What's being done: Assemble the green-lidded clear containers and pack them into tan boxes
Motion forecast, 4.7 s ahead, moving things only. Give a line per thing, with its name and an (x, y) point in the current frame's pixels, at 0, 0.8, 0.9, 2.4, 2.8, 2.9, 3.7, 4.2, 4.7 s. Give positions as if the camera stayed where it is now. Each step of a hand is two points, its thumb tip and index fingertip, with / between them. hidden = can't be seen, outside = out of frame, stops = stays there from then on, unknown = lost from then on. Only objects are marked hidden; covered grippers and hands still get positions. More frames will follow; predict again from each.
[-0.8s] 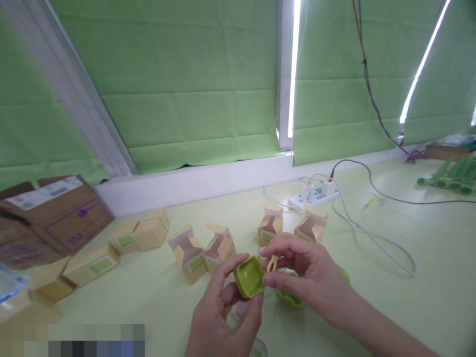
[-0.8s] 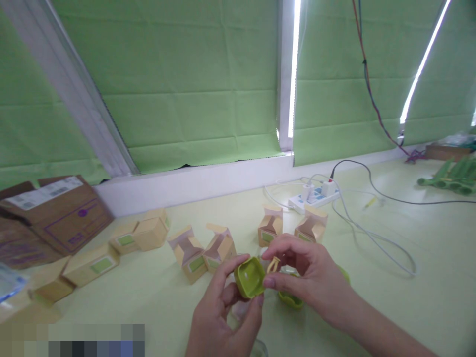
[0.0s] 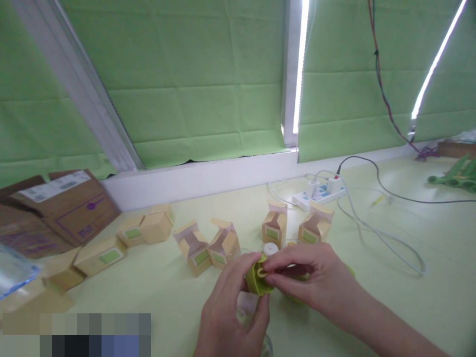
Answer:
green square lid: (257, 277) (266, 285) (266, 284) (271, 286) (271, 282) (271, 281) (229, 259) stops
yellow loop strap: (262, 272) hidden hidden hidden (253, 283) (251, 281) hidden hidden (227, 257)
white cylindrical insert: (245, 306) (245, 306) (245, 306) (245, 306) (245, 306) (245, 306) (245, 306) (252, 291) (259, 278)
left hand: (256, 292)/(259, 259) (269, 300)/(269, 264) (270, 302)/(270, 266) (263, 280)/(252, 262) (255, 277)/(252, 257) (253, 278)/(251, 256) (237, 266)/(229, 242) (238, 264)/(227, 241) (239, 269)/(222, 240)
right hand: (268, 279)/(262, 279) (269, 286)/(264, 296) (267, 289)/(262, 301) (270, 270)/(270, 286) (279, 266)/(280, 280) (280, 266)/(284, 280) (270, 276)/(266, 287) (252, 312)/(236, 297) (260, 288)/(253, 271)

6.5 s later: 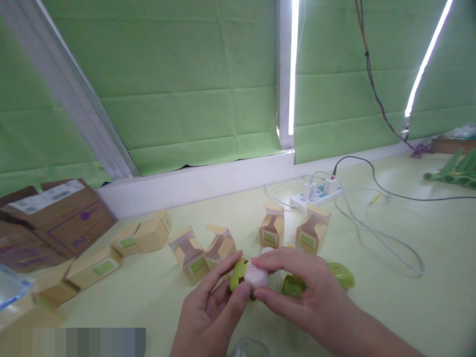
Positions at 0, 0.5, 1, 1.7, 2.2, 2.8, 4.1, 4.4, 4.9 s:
green square lid: (239, 277) (245, 281) (242, 283) (242, 282) (245, 290) (247, 303) (244, 279) (231, 276) (215, 277)
yellow loop strap: hidden hidden hidden (230, 294) hidden hidden hidden (225, 289) (215, 286)
white cylindrical insert: (256, 277) (257, 272) (254, 275) (255, 281) (255, 287) (253, 293) (258, 276) (239, 265) (222, 263)
left hand: (244, 281)/(241, 258) (244, 280)/(248, 256) (247, 285)/(248, 259) (252, 288)/(248, 262) (246, 285)/(252, 263) (243, 286)/(255, 268) (253, 282)/(251, 264) (244, 278)/(233, 254) (219, 266)/(217, 252)
right hand: (258, 294)/(252, 272) (258, 287)/(252, 267) (257, 279)/(250, 265) (257, 292)/(250, 274) (256, 299)/(248, 279) (256, 308)/(241, 300) (257, 286)/(247, 266) (265, 269)/(255, 262) (270, 289)/(262, 264)

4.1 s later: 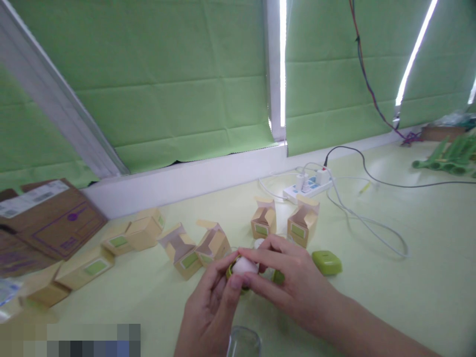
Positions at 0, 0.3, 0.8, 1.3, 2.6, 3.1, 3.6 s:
green square lid: (233, 273) (219, 271) (203, 272) (204, 268) (240, 285) (233, 269) (283, 213)
yellow loop strap: hidden (213, 284) (203, 281) (192, 277) (226, 287) (223, 271) hidden
white cylindrical insert: (245, 269) (227, 259) (210, 258) (217, 261) (253, 278) (249, 266) (282, 227)
clear plastic container: hidden (257, 268) (260, 266) (256, 268) (255, 281) (252, 267) (283, 226)
left hand: (241, 275)/(240, 258) (232, 271)/(221, 249) (205, 261)/(206, 247) (219, 268)/(211, 246) (236, 285)/(238, 270) unknown
right hand: (244, 278)/(235, 260) (253, 262)/(244, 255) (260, 280)/(252, 257) (251, 282)/(251, 233) (243, 282)/(234, 264) (241, 284)/(236, 252) (293, 210)/(279, 203)

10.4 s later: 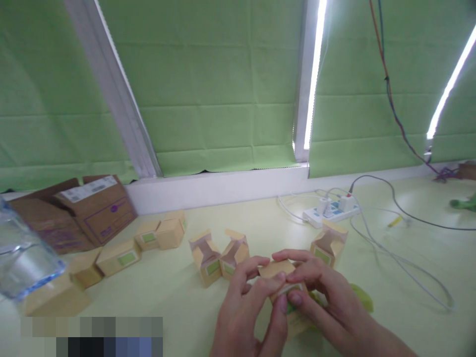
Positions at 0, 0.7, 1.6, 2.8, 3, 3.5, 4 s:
tan box with green label: (284, 291) (269, 241) stops
green square lid: (315, 301) (315, 301) (315, 301) (315, 301) (304, 309) (270, 292) (262, 281)
yellow loop strap: hidden hidden (268, 274) hidden hidden (307, 283) (298, 268)
left hand: (274, 301)/(290, 284) (257, 314)/(277, 324) (239, 290)/(256, 304) (246, 285)/(261, 298) (251, 289)/(269, 296) (276, 303)/(281, 272) (263, 290)/(267, 262)
right hand: (294, 296)/(286, 285) (269, 243)/(262, 224) (276, 277)/(273, 274) (292, 293)/(318, 311) (300, 308)/(312, 318) (284, 278)/(285, 301) (282, 273)/(278, 269)

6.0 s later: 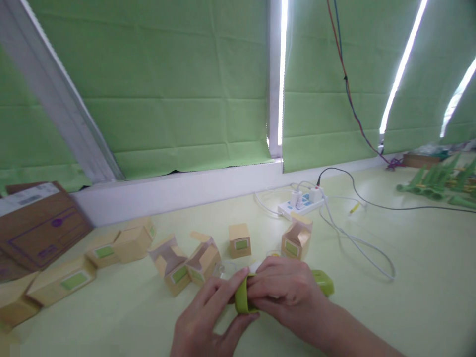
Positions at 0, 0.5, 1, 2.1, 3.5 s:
green square lid: (245, 296) (239, 284) (243, 285) (246, 297) (260, 294)
yellow loop strap: hidden hidden (246, 286) hidden (241, 297)
left hand: (247, 308)/(248, 273) (245, 300)/(240, 265) (247, 301)/(242, 266) (251, 311)/(249, 270) (235, 291)/(232, 315)
right hand: (244, 300)/(241, 312) (249, 290)/(239, 287) (252, 291)/(247, 295) (251, 302)/(239, 310) (261, 279)/(249, 282)

